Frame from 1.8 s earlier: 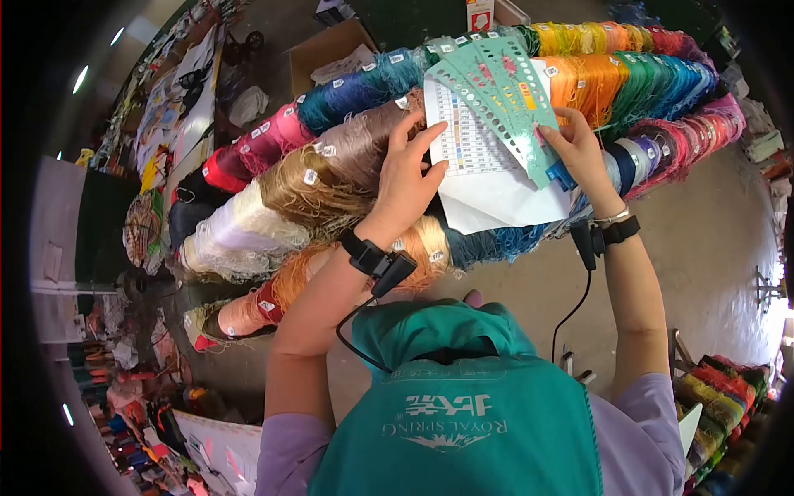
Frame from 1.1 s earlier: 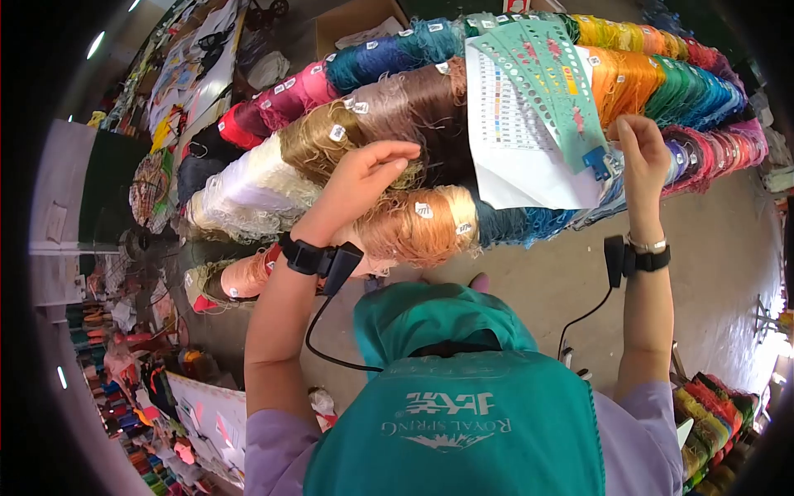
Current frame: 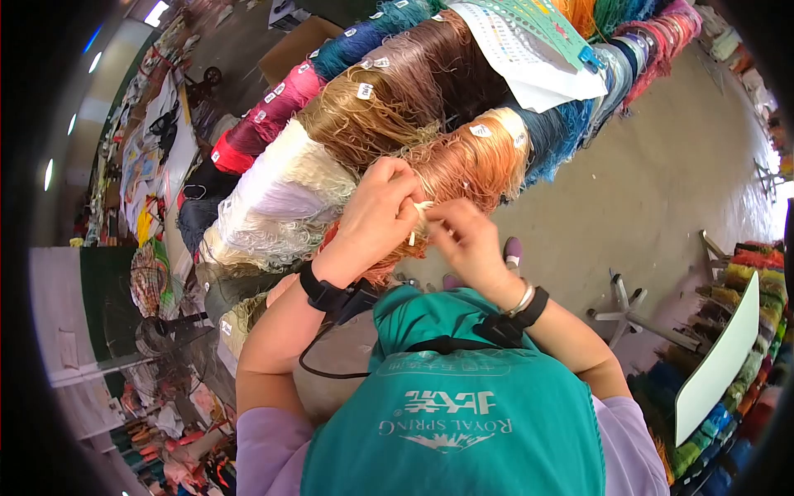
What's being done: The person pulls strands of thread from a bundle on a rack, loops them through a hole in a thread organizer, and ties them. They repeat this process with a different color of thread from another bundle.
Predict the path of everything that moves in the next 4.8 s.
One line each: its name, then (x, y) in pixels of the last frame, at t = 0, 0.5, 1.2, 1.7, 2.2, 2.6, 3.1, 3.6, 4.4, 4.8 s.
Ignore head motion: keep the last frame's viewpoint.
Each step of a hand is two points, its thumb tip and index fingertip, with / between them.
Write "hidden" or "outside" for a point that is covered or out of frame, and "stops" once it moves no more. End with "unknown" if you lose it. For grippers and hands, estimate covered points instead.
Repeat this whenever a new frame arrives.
left hand: (403, 203)/(413, 197) (416, 211)/(411, 205) (416, 210)/(414, 185) (416, 210)/(417, 179) (416, 211)/(419, 179) (416, 210)/(419, 180) (417, 210)/(418, 178) (416, 210)/(419, 179) (416, 209)/(419, 179) (418, 207)/(415, 164)
right hand: (436, 228)/(433, 215) (438, 235)/(432, 220) (435, 211)/(438, 207) (464, 209)/(459, 208) (461, 209)/(453, 210) (453, 210)/(453, 206) (448, 212)/(450, 212) (453, 213)/(455, 213) (453, 214)/(454, 216) (446, 216)/(441, 219)

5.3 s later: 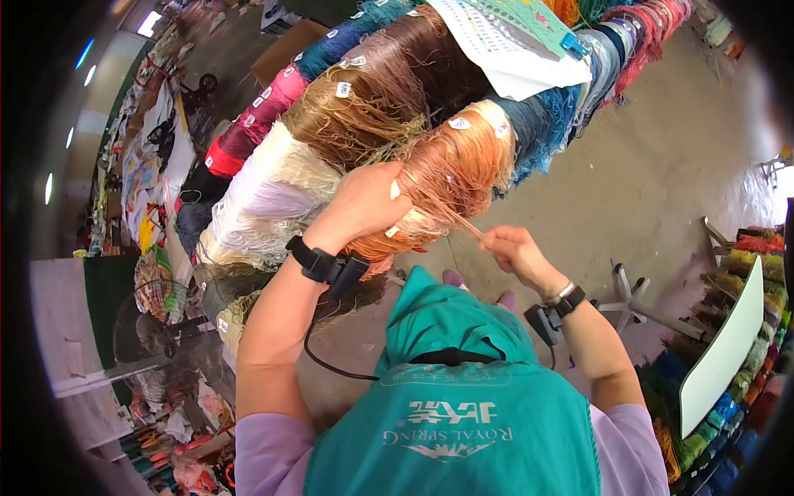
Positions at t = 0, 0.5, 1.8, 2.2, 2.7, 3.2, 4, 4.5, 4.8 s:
peach thread strands: (452, 216) (579, 324) (422, 201) (427, 208) (463, 225) (491, 251) (495, 256) (481, 255) (485, 260)
left hand: (399, 196)/(400, 173) (403, 195)/(406, 170) (400, 199)/(392, 179) (400, 199)/(392, 178) (402, 198)/(396, 181) (407, 201)/(406, 181) (388, 171)/(396, 172) (375, 157)/(380, 153) (382, 163)/(387, 160)
right hand: (488, 240)/(484, 249) (627, 373)/(627, 368) (428, 208)/(428, 208) (443, 211)/(441, 214) (498, 243)/(497, 246) (566, 307)/(568, 311) (580, 318)/(579, 325) (561, 321)/(561, 325) (575, 333)/(575, 339)

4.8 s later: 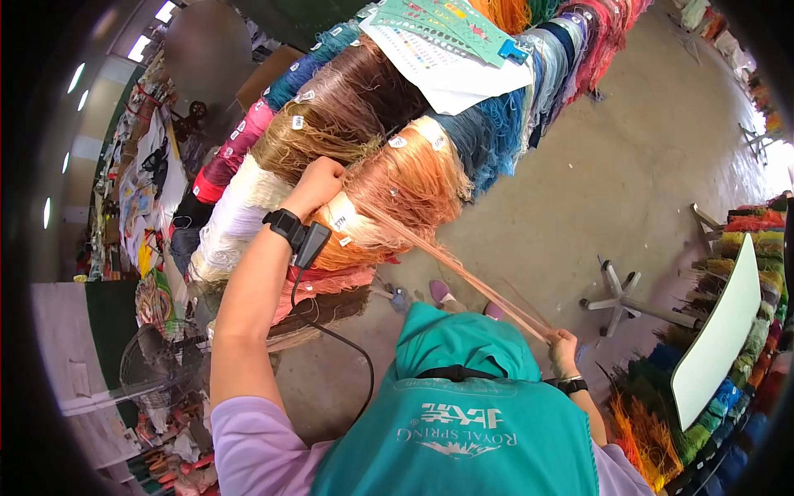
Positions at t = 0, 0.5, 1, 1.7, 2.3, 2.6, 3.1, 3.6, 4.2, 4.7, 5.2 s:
peach thread strands: (454, 267) (465, 272) (474, 273) (466, 265) (475, 282) (489, 278) (482, 274) (485, 282) (493, 268) (487, 280) (484, 287)
left hand: (339, 184)/(344, 181) (339, 183)/(344, 176) (342, 186)/(347, 180) (342, 173)/(340, 168) (355, 183)/(358, 173) (339, 168)/(339, 159) (337, 177)/(339, 171) (342, 185)/(351, 179) (340, 183)/(343, 180) (342, 174)/(341, 172) (340, 170)/(339, 167)
right hand: (550, 332)/(551, 338) (563, 345)/(564, 350) (582, 352)/(581, 356) (566, 335)/(564, 338) (575, 360)/(572, 361) (583, 346)/(583, 351) (573, 337)/(572, 342) (571, 349)/(570, 352) (580, 330)/(578, 334) (572, 346)/(571, 348) (576, 368)/(574, 367)

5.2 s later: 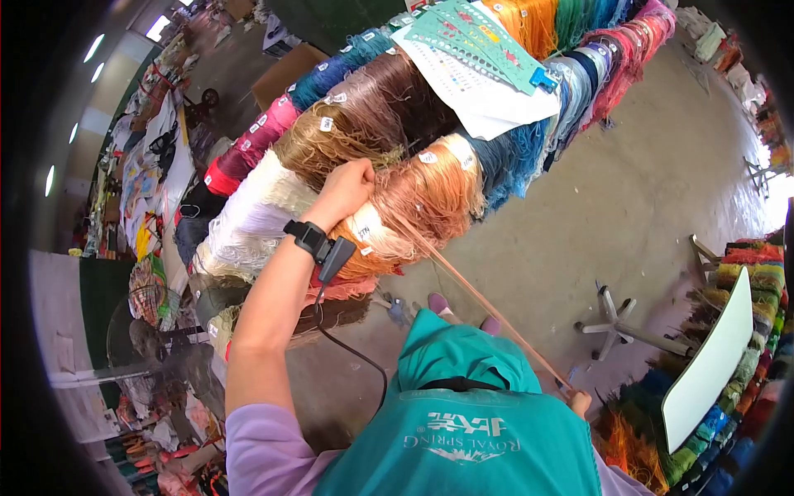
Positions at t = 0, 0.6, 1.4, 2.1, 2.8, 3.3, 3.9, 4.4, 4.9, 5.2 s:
peach thread strands: (486, 305) (539, 311) (608, 327) (644, 367) (580, 286) (591, 281) (629, 302) (627, 330) (544, 222) (521, 229)
left hand: (365, 178)/(363, 175) (371, 188)/(375, 190) (363, 190)/(363, 187) (385, 180)/(382, 168) (363, 203)/(373, 195) (373, 174)/(372, 175) (628, 305)/(634, 285) (684, 292)/(672, 307) (431, 85)/(450, 94) (442, 123)/(456, 127)
right hand: (570, 389)/(569, 387) (596, 372)/(594, 374) (680, 368)/(677, 374) (700, 381)/(698, 377) (610, 293)/(604, 300) (629, 273)/(622, 282) (644, 289)/(633, 291) (618, 312)/(608, 286) (595, 303)/(588, 303) (617, 273)/(614, 272)

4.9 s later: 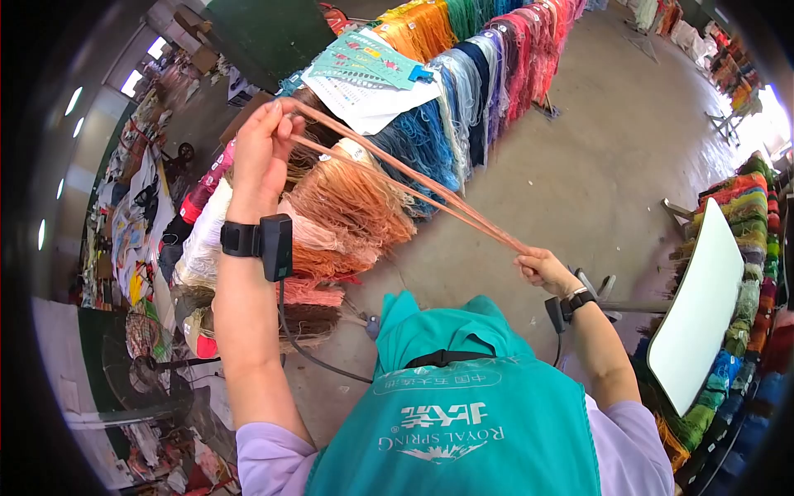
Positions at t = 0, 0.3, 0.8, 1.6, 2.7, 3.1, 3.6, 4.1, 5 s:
green thread organizer cards clipped with paper chart: (370, 76) (370, 76) (365, 75) (575, 58) (736, 317) stops
peach thread strands: (407, 177) (387, 187) (340, 149) (481, 109) (713, 286) (724, 296) stops
left hand: (277, 100)/(291, 101) (306, 124)/(317, 124) (336, 98)/(335, 101) (519, 67)/(523, 68) (724, 277)/(721, 293) (732, 285)/(727, 299) (729, 298)/(726, 293) (726, 297)/(723, 289) (730, 288)/(725, 290)
right hand: (522, 260)/(515, 262) (554, 233)/(552, 234) (415, 60)/(425, 55) (609, 90)/(613, 92) (718, 324)/(716, 325) (728, 302)/(726, 302) stops

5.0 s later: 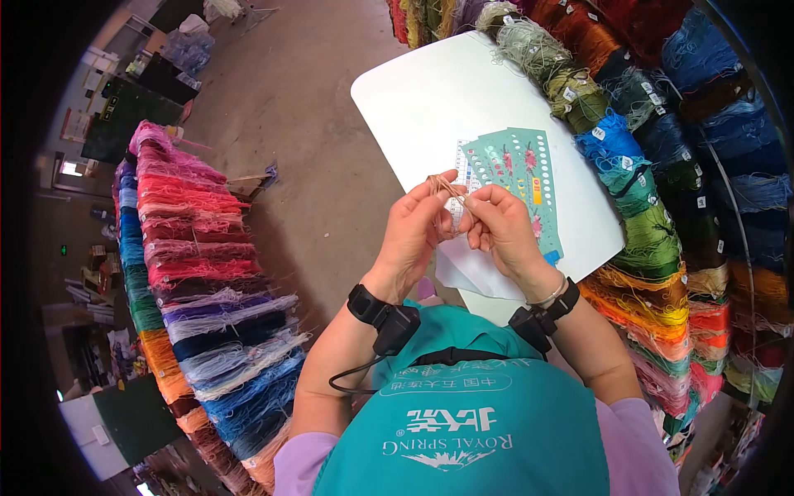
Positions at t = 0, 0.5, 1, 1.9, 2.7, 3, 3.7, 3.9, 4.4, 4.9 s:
peach thread strands: (452, 197) (452, 197) (452, 189) (449, 190) (440, 188) (424, 217) (428, 220) (429, 228) (440, 230) (447, 226)
left hand: (443, 190)/(454, 176) (437, 181)/(466, 178) (454, 196)/(457, 174) (451, 201)/(454, 173) (437, 203)/(449, 177) (377, 206)/(391, 209) (427, 216)/(444, 217) (428, 218)/(446, 212) (441, 216)/(449, 212) (436, 212)/(446, 207)
right hand: (471, 199)/(469, 204) (456, 206)/(453, 205) (466, 200)/(468, 203) (461, 203)/(462, 207) (465, 197)/(464, 200) (476, 185)/(474, 188) (446, 214)/(446, 220) (452, 225)/(453, 229) (452, 224)/(445, 229) (459, 212)/(448, 217)

